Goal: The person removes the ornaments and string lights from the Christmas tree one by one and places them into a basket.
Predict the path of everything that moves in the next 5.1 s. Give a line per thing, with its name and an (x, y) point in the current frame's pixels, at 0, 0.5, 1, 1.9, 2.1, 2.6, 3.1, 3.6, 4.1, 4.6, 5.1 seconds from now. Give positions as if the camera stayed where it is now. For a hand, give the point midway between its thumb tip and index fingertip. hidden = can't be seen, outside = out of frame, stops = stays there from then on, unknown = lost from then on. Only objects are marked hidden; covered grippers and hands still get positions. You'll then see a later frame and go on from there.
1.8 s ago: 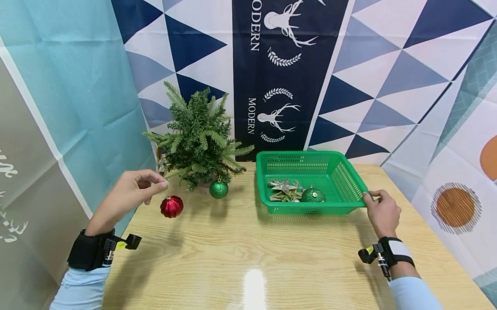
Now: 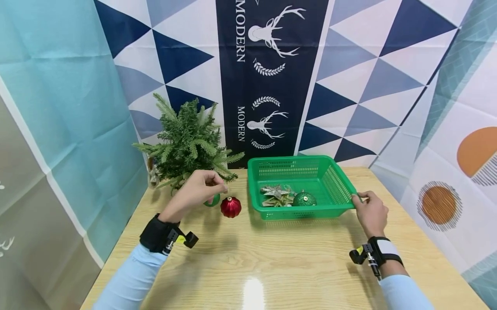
red ribbed bauble: (231, 207) (246, 200) (254, 189) (263, 177) (266, 177) (264, 174) (263, 175) (263, 176) (262, 178) (263, 178) (264, 183)
left hand: (234, 189) (250, 181) (260, 172) (273, 161) (273, 161) (270, 159) (272, 159) (270, 162) (268, 162) (266, 163) (268, 169)

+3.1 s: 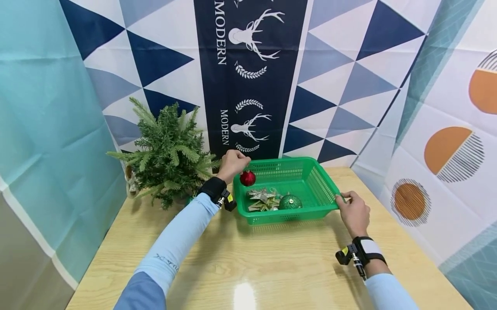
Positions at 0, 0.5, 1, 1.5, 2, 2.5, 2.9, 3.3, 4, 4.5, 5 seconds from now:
snowman ornament with brown hat: (131, 180) (131, 180) (131, 180) (131, 180) (131, 180) (131, 180) (131, 180) (131, 180) (130, 179) (119, 173) (118, 172)
left hand: (256, 162) (255, 165) (253, 165) (251, 166) (253, 173) (262, 169) (127, 117) (115, 153) (129, 159) (116, 149) (115, 147)

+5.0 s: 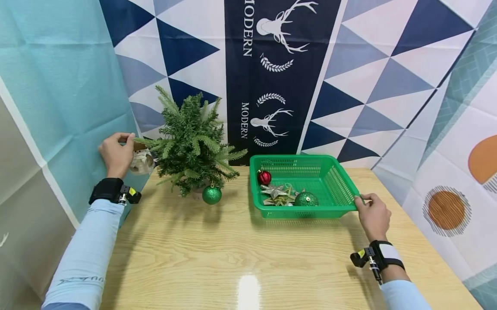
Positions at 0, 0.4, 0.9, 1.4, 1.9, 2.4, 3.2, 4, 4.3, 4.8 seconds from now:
snowman ornament with brown hat: (141, 159) (149, 160) (146, 163) (135, 170) (141, 173) (133, 170) (134, 164) (195, 182) (211, 184) (232, 181)
left hand: (139, 134) (148, 143) (143, 142) (139, 145) (138, 148) (128, 138) (132, 125) (200, 142) (216, 146) (236, 147)

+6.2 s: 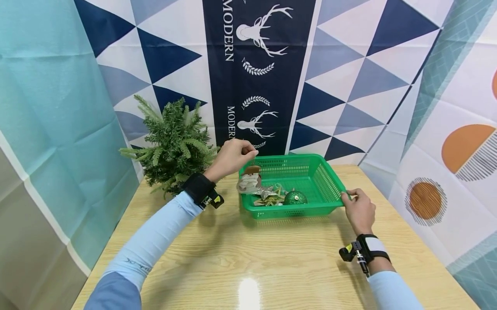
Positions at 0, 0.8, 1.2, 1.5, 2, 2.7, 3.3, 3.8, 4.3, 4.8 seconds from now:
snowman ornament with brown hat: (250, 181) (261, 179) (263, 179) (269, 177) (284, 176) (297, 185) stops
left hand: (264, 154) (274, 155) (277, 156) (283, 156) (294, 159) (276, 173) (213, 181) (211, 176) (214, 169) (223, 170)

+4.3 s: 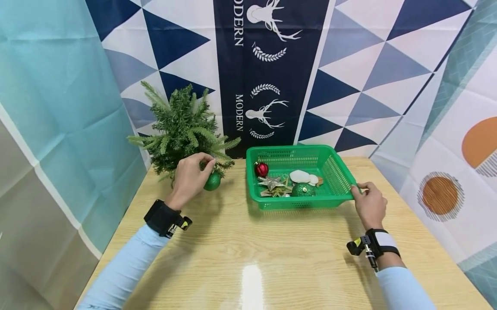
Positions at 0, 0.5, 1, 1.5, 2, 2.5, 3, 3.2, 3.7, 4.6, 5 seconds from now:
green glitter bauble: (212, 181) (218, 186) (233, 179) (246, 178) (263, 179) (273, 179) (284, 180) (288, 179) (300, 180) (322, 185) (323, 185)
left hand: (222, 160) (231, 161) (239, 163) (253, 162) (273, 161) (284, 160) (296, 160) (301, 159) (314, 161) (336, 165) (337, 166)

